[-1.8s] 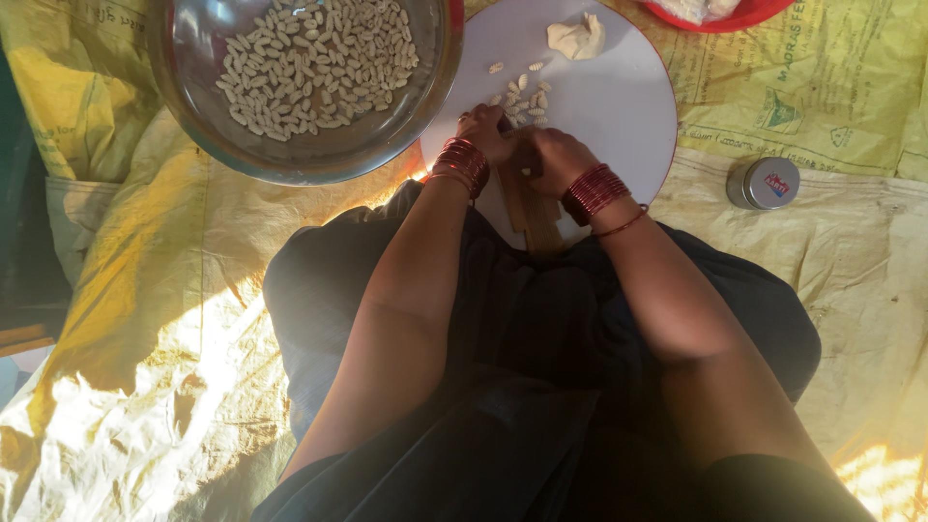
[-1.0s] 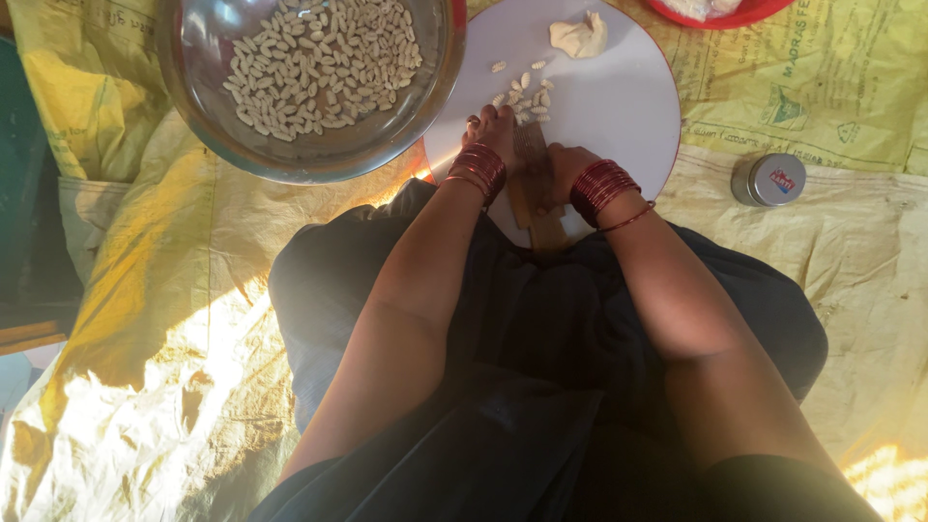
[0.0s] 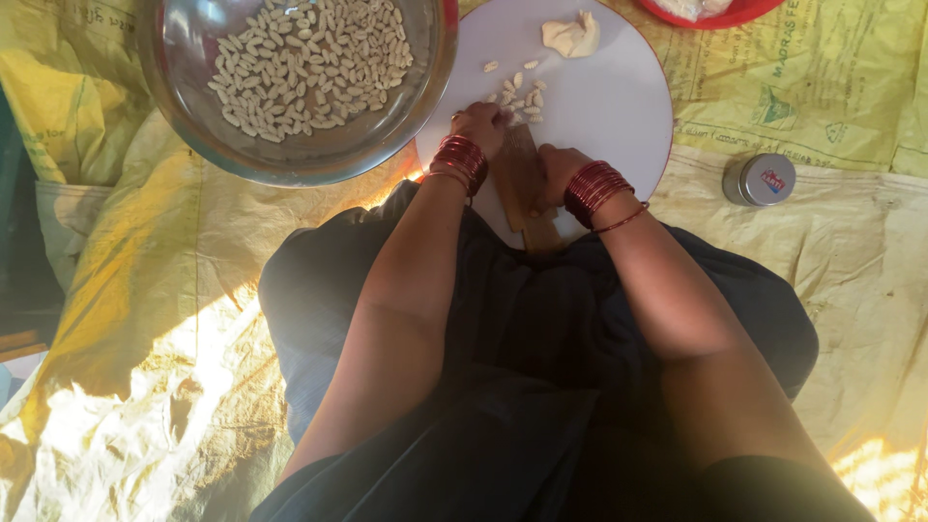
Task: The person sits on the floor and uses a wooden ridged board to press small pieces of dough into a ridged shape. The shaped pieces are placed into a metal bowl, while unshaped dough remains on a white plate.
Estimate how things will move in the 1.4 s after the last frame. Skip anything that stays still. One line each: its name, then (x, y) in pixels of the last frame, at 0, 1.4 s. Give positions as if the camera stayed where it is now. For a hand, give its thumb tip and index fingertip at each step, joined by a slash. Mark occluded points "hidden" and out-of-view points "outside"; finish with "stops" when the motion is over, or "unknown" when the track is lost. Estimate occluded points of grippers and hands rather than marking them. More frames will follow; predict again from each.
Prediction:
left hand: (510, 120)/(496, 118) (499, 157)/(478, 133)
right hand: (535, 216)/(547, 166) (466, 161)/(468, 140)

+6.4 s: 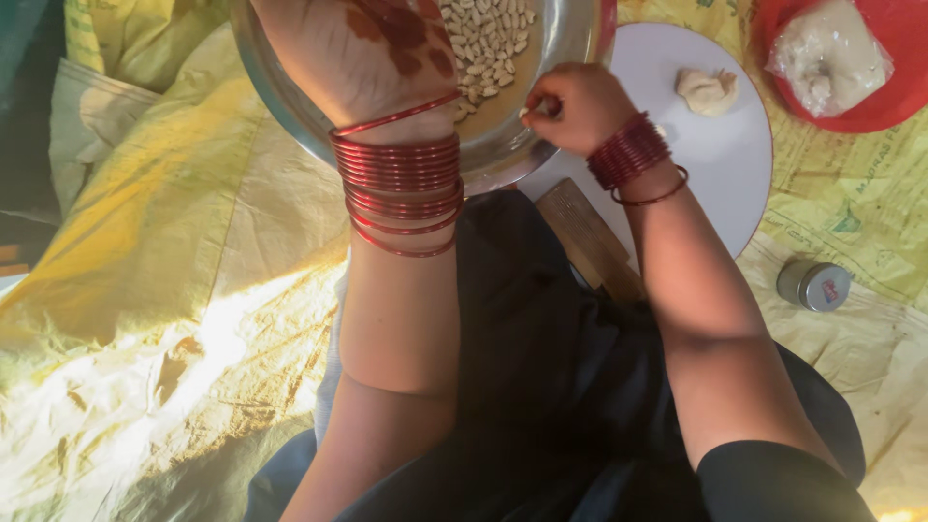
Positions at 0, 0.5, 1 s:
right hand: (531, 121)/(539, 111) (545, 108)/(534, 108) (497, 91)/(485, 81)

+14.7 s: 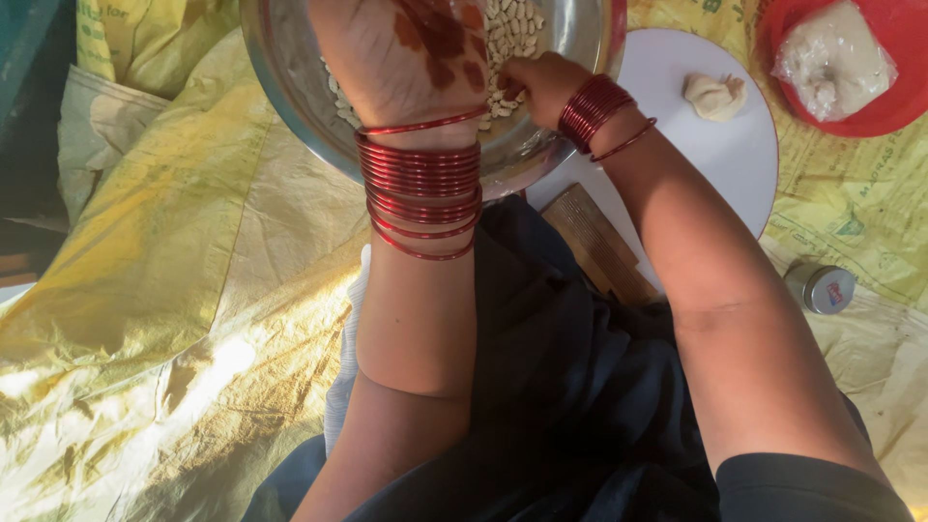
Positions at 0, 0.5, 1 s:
right hand: (530, 92)/(502, 81) (578, 70)/(542, 56) (635, 147)/(646, 124)

